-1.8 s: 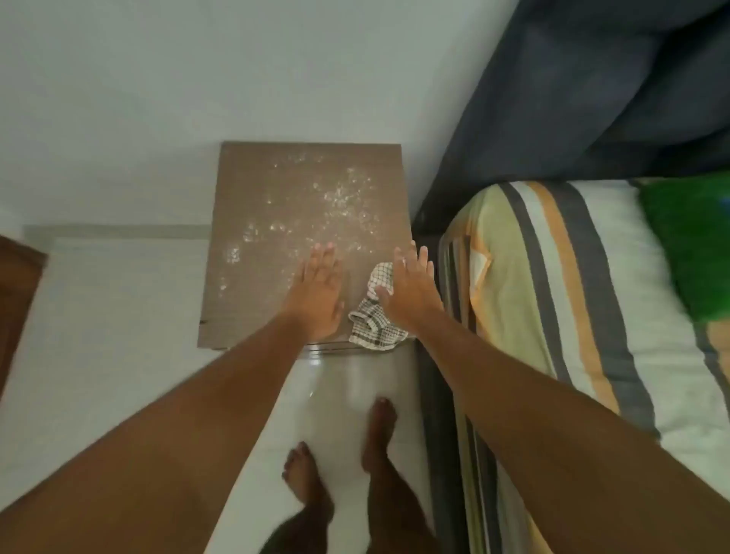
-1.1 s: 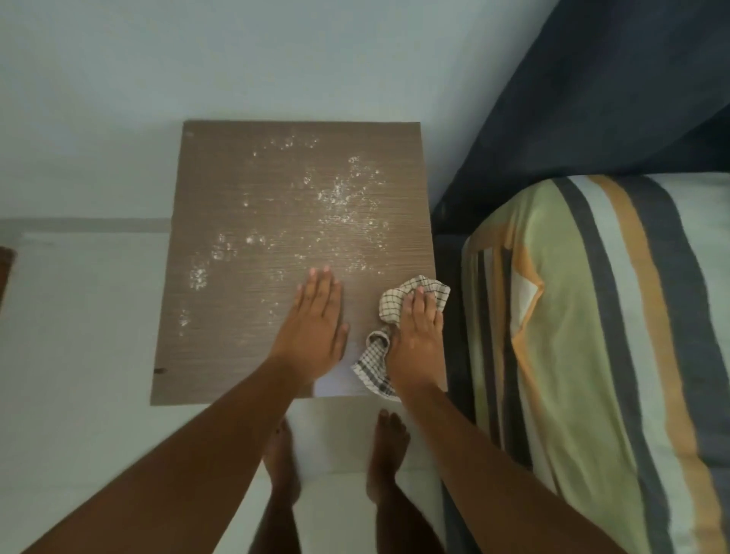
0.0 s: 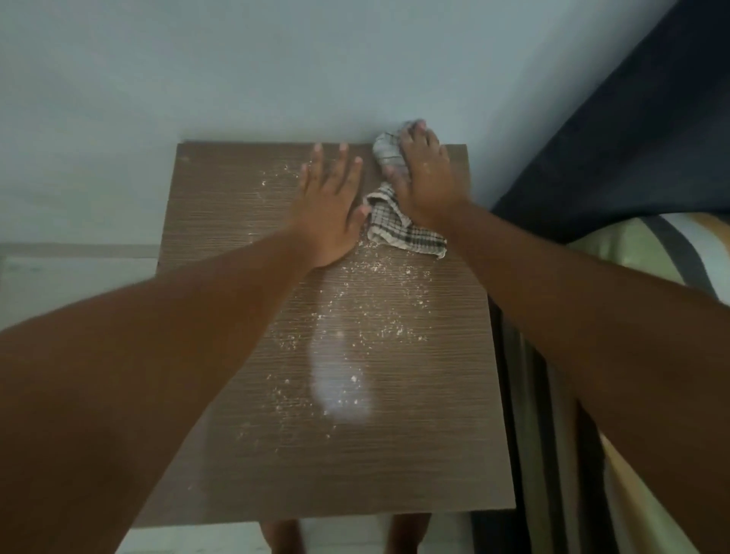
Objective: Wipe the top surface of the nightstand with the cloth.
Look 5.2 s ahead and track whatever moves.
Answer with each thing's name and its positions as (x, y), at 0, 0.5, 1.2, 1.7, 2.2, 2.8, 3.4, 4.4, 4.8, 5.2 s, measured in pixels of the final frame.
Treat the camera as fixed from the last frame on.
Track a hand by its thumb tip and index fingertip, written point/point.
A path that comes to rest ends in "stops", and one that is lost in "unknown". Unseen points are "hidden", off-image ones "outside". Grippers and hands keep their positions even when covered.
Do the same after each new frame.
white checkered cloth: (397, 194) (401, 201) (396, 264) (398, 348) (397, 449) (389, 489) (367, 200) (353, 257) (363, 341) (358, 436)
left hand: (367, 204)/(357, 154) (347, 208)/(340, 169) (346, 221)/(340, 183) (350, 273)/(343, 230) (346, 289)/(339, 244) (347, 286)/(340, 241) (331, 222)/(323, 178) (323, 247)/(319, 210) (323, 303)/(323, 265) (316, 349)/(314, 305)
right hand: (390, 164)/(405, 127) (387, 187)/(394, 150) (388, 249)/(387, 213) (396, 330)/(392, 292) (402, 435)/(389, 396) (410, 479)/(405, 431) (379, 170)/(379, 141) (352, 234)/(351, 207) (363, 320)/(353, 288) (363, 417)/(350, 382)

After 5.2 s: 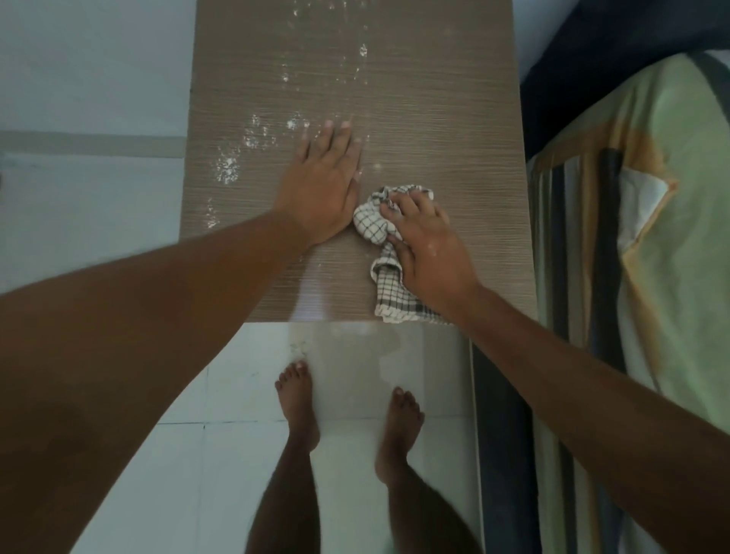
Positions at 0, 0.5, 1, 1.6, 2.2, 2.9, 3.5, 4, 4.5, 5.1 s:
white checkered cloth: (397, 254) (388, 314) (406, 216) (366, 13) (353, 44) (358, 163) (346, 284) (332, 349) (331, 221) (313, 26)
left hand: (356, 171)/(352, 134) (348, 181)/(346, 143) (334, 132)/(332, 91) (316, 38)/outside (320, 50)/(313, 12) (315, 129)/(314, 89) (307, 156)/(305, 117) (297, 161)/(295, 119) (289, 118)/(285, 77) (275, 31)/outside
right hand: (400, 238)/(388, 210) (404, 320)/(387, 291) (432, 177)/(414, 192) outside (348, 13)/outside (349, 137)/(354, 108) (352, 282)/(341, 250) (350, 351)/(325, 316) (347, 188)/(346, 161) outside

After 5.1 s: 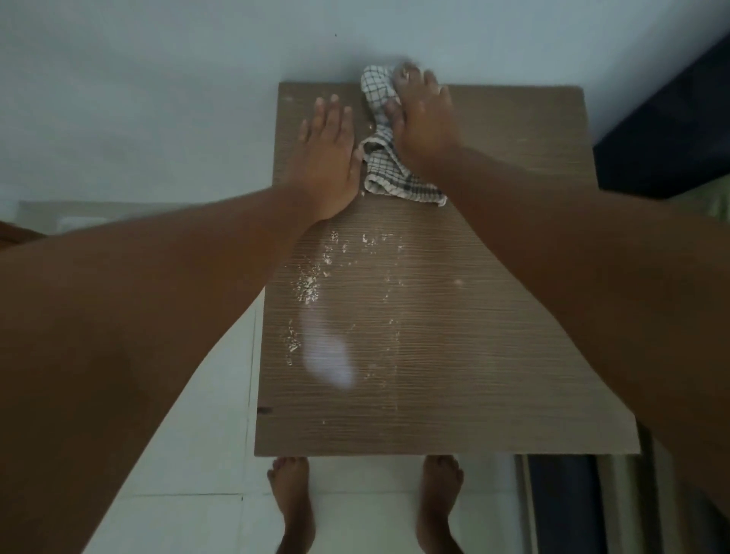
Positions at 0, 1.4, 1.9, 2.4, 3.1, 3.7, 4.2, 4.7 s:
white checkered cloth: (389, 139) (387, 294) (385, 400) (374, 474) (388, 235) (359, 127) (353, 139) (350, 231)
left hand: (356, 150)/(343, 107) (345, 250)/(346, 199) (342, 261)/(339, 218) (340, 264)/(339, 220) (332, 215)/(323, 167) (315, 161)/(307, 123) (310, 171)/(305, 132) (310, 222)/(308, 178)
right hand: (392, 100)/(398, 70) (380, 274)/(374, 240) (391, 386)/(373, 357) (394, 467)/(366, 445) (405, 209)/(407, 171) (347, 116)/(362, 79) (349, 139)/(344, 106) (343, 235)/(332, 207)

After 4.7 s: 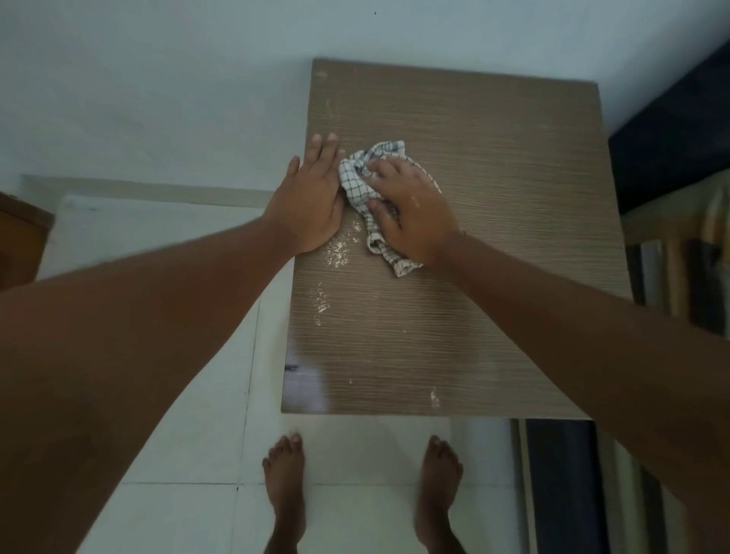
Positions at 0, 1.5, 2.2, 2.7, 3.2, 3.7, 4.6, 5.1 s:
white checkered cloth: (380, 200) (376, 479) (354, 131) (339, 95) (335, 109) (342, 174) (345, 380) (344, 483)
left hand: (340, 191)/(339, 149) (346, 221)/(342, 184) (331, 162)/(332, 120) (324, 135)/(318, 98) (314, 132)/(309, 114) (298, 153)/(315, 194) (306, 193)/(313, 215) (332, 208)/(304, 197)
right hand: (373, 203)/(362, 176) (410, 468)/(379, 445) (382, 112)/(373, 92) (336, 83)/(335, 58) (337, 105)/(325, 85) (341, 170)/(324, 148) (348, 372)/(315, 361) (352, 478)/(328, 467)

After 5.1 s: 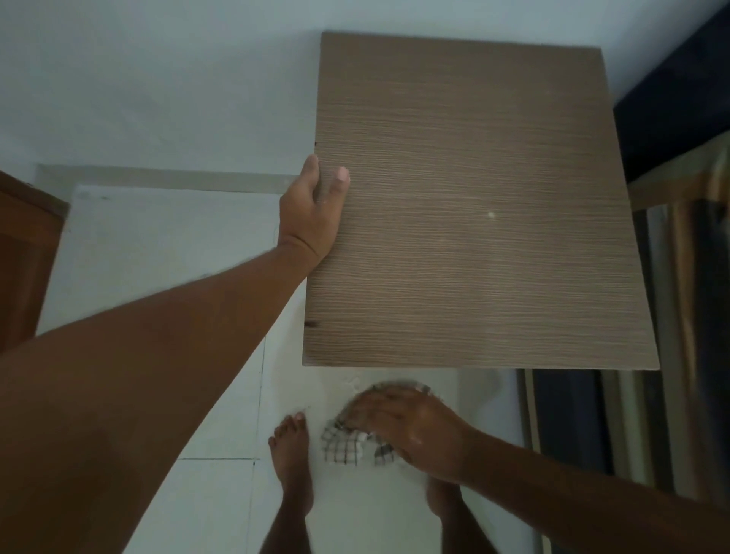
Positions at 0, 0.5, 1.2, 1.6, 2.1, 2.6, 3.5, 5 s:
white checkered cloth: (363, 432) (368, 301) (351, 53) (357, 59) (368, 106) (384, 199) (387, 427) (332, 59)
left hand: (346, 167)/(317, 164) (354, 162)/(331, 138) (358, 114)/(336, 76) (352, 106)/(337, 71) (344, 130)/(337, 96) (352, 191)/(341, 148) (346, 204)/(337, 169) (325, 110)/(309, 90)
right hand: (370, 427)/(347, 418) (408, 282)/(382, 258) (348, 59)/(343, 22) (359, 69)/(347, 48) (372, 119)/(362, 103) (390, 215)/(379, 190) (399, 421)/(382, 408) (338, 55)/(332, 33)

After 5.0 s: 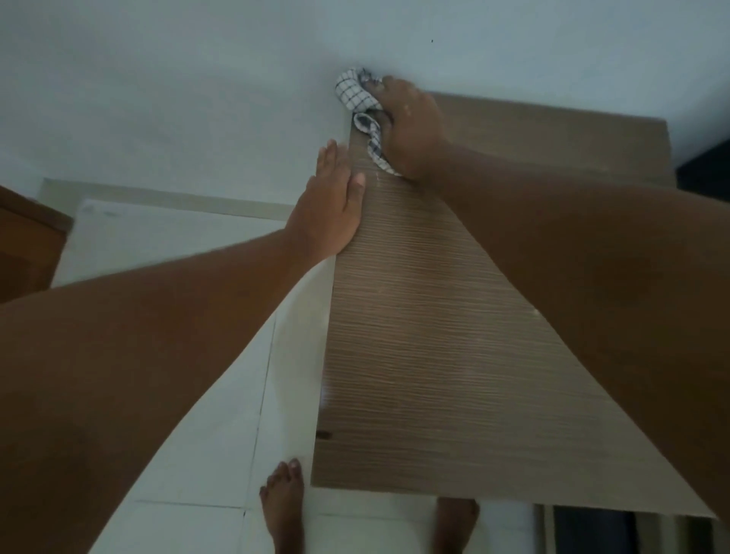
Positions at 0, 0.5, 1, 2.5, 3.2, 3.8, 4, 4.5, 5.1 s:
white checkered cloth: (367, 114) (366, 173) (381, 257) (392, 553) (604, 227) (607, 152) (602, 172) (587, 254) (555, 396)
left hand: (357, 176)/(340, 148) (346, 195)/(358, 193) (360, 236)/(364, 215) (377, 306)/(365, 262) (516, 222)/(504, 187) (589, 181)/(579, 145) (584, 185)/(580, 147) (559, 241)/(561, 200) (525, 326)/(521, 285)
right hand: (375, 113)/(369, 86) (387, 177)/(367, 155) (397, 267)/(379, 236) (429, 549)/(396, 518) (648, 222)/(637, 183) (618, 154)/(612, 125) (609, 178)/(604, 144) (592, 256)/(588, 221) (566, 404)/(542, 365)

